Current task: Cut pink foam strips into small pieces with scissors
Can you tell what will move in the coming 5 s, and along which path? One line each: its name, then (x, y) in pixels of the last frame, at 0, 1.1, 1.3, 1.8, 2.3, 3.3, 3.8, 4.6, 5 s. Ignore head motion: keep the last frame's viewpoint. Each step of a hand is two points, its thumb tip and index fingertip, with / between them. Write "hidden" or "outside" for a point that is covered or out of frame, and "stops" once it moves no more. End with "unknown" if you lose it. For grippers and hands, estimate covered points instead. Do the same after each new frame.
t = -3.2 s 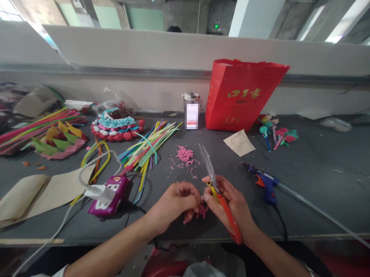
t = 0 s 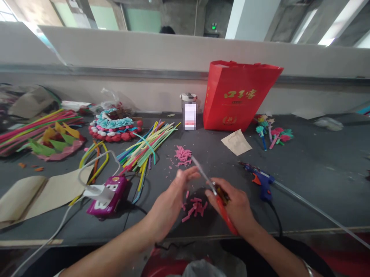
red and yellow handled scissors: (217, 195) (213, 197) (213, 195) (212, 195) (212, 195) (194, 218) (194, 215) (206, 197) (207, 200)
pink foam strip: hidden (200, 202) (200, 203) (201, 207) (201, 207) (189, 182) (190, 178) (183, 175) (198, 200)
left hand: (183, 172)/(199, 170) (195, 200)/(196, 205) (195, 200)/(196, 205) (197, 201)/(197, 206) (202, 204)/(198, 207) (192, 184)/(190, 187) (184, 179)/(186, 182) (187, 179)/(185, 179) (199, 201)/(197, 202)
right hand: (209, 193)/(208, 185) (202, 200)/(201, 189) (201, 197)/(201, 186) (205, 196)/(201, 185) (206, 196)/(201, 184) (192, 218)/(189, 200) (198, 215)/(189, 204) (200, 194)/(201, 183) (201, 198)/(200, 185)

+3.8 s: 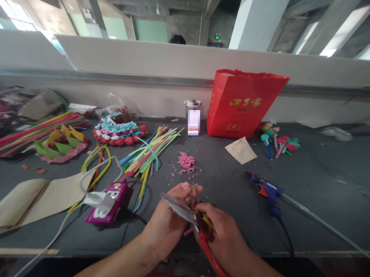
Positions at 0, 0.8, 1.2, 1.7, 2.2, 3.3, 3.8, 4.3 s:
red and yellow handled scissors: (198, 229) (211, 209) (213, 213) (214, 211) (216, 210) (211, 215) (210, 214) (214, 215)
pink foam strip: (195, 189) (187, 185) (203, 212) (205, 221) (204, 219) (191, 188) stops
left hand: (189, 189)/(191, 192) (193, 189)/(190, 189) (203, 213)/(202, 215) (202, 216)/(203, 217) (203, 219)/(202, 220) (196, 193)/(194, 193) (197, 194)/(195, 196) (194, 192)/(192, 192)
right hand: (203, 229)/(193, 216) (204, 205)/(205, 194) (206, 210)/(206, 196) (209, 210)/(206, 195) (209, 208)/(206, 195) (212, 213)/(206, 198) (212, 214)/(205, 203) (212, 212)/(208, 205)

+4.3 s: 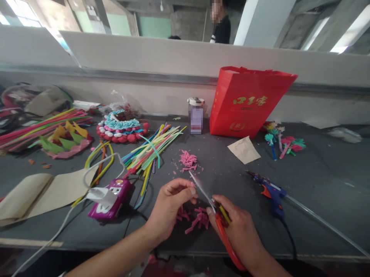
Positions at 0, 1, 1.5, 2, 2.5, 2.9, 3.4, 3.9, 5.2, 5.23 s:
red and yellow handled scissors: (216, 214) (212, 214) (212, 214) (220, 206) (219, 207) (219, 203) (220, 203) (222, 202) (211, 210) (211, 210)
pink foam strip: (193, 185) (192, 188) (193, 186) (197, 196) (206, 216) (206, 213) (207, 216) (206, 211) (192, 183) (192, 183)
left hand: (196, 190)/(194, 190) (197, 190)/(195, 192) (196, 190)/(194, 192) (201, 200)/(198, 201) (200, 212)/(201, 217) (200, 211)/(200, 218) (205, 213)/(202, 220) (204, 209)/(205, 213) (195, 188)/(192, 190) (195, 189)/(192, 190)
right hand: (213, 211)/(209, 204) (211, 215)/(206, 207) (213, 213)/(206, 203) (212, 204)/(212, 196) (205, 207)/(206, 197) (210, 205)/(207, 194) (210, 204)/(207, 193) (213, 204)/(209, 192) (211, 208)/(207, 197) (211, 208)/(207, 197)

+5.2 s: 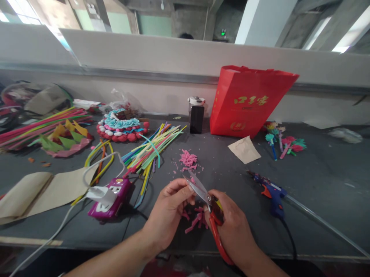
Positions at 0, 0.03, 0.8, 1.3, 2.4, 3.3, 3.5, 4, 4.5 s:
red and yellow handled scissors: (211, 210) (211, 210) (209, 212) (209, 208) (210, 210) (211, 210) (216, 207) (220, 206) (230, 200)
pink foam strip: (192, 182) (192, 182) (191, 182) (191, 182) (190, 181) (190, 181) (189, 179) (205, 204) (207, 205)
left hand: (195, 188)/(192, 190) (195, 188)/(192, 190) (195, 186)/(192, 188) (193, 184)/(192, 186) (192, 183)/(191, 185) (192, 183)/(190, 186) (191, 182)/(189, 187) (199, 204)/(199, 210) (205, 202)/(205, 211)
right hand: (211, 208)/(207, 196) (211, 208)/(207, 196) (210, 209)/(206, 197) (213, 207)/(206, 199) (211, 208)/(205, 201) (210, 207)/(206, 202) (210, 202)/(210, 198) (206, 205)/(209, 195) (212, 200)/(213, 190)

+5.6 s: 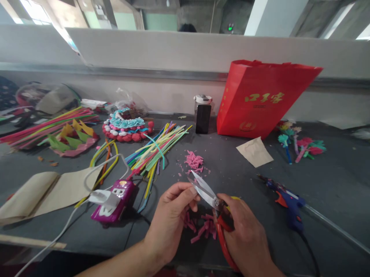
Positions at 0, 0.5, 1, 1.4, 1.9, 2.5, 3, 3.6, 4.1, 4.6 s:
red and yellow handled scissors: (219, 212) (218, 212) (219, 213) (218, 212) (217, 213) (218, 214) (218, 212) (223, 210) (233, 221) (235, 221)
pink foam strip: (194, 185) (195, 186) (194, 185) (193, 184) (194, 184) (195, 185) (192, 183) (195, 184) (214, 221) (215, 224)
left hand: (197, 189)/(196, 193) (198, 190)/(199, 193) (197, 189)/(195, 194) (196, 188)/(196, 190) (196, 188)/(197, 190) (197, 188)/(197, 193) (195, 187)/(195, 190) (197, 188)/(196, 192) (214, 222)/(213, 227) (215, 228)/(212, 232)
right hand: (225, 217)/(219, 198) (224, 217)/(217, 201) (222, 214)/(217, 200) (224, 218)/(218, 200) (225, 217)/(217, 202) (225, 217)/(218, 201) (224, 214)/(218, 199) (226, 209)/(220, 199) (221, 219)/(220, 201) (219, 216)/(217, 204)

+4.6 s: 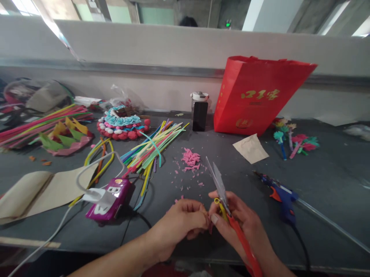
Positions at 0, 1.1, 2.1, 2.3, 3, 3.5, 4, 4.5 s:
red and yellow handled scissors: (229, 216) (220, 213) (230, 211) (236, 206) (237, 203) (230, 204) (223, 204) (227, 200)
pink foam strip: (210, 220) (196, 184) (203, 185) (196, 178) hidden hidden hidden hidden
left hand: (209, 223)/(207, 228) (198, 189)/(199, 193) (205, 189)/(202, 194) (196, 181)/(194, 184) (205, 214)/(209, 212) (206, 212)/(207, 215) (208, 202)/(207, 206) (218, 209)/(210, 203)
right hand: (214, 212)/(212, 200) (215, 209)/(214, 195) (223, 206)/(223, 199) (227, 203)/(227, 196) (231, 205)/(230, 195) (228, 203)/(225, 192) (218, 204)/(216, 192) (216, 206)/(212, 191)

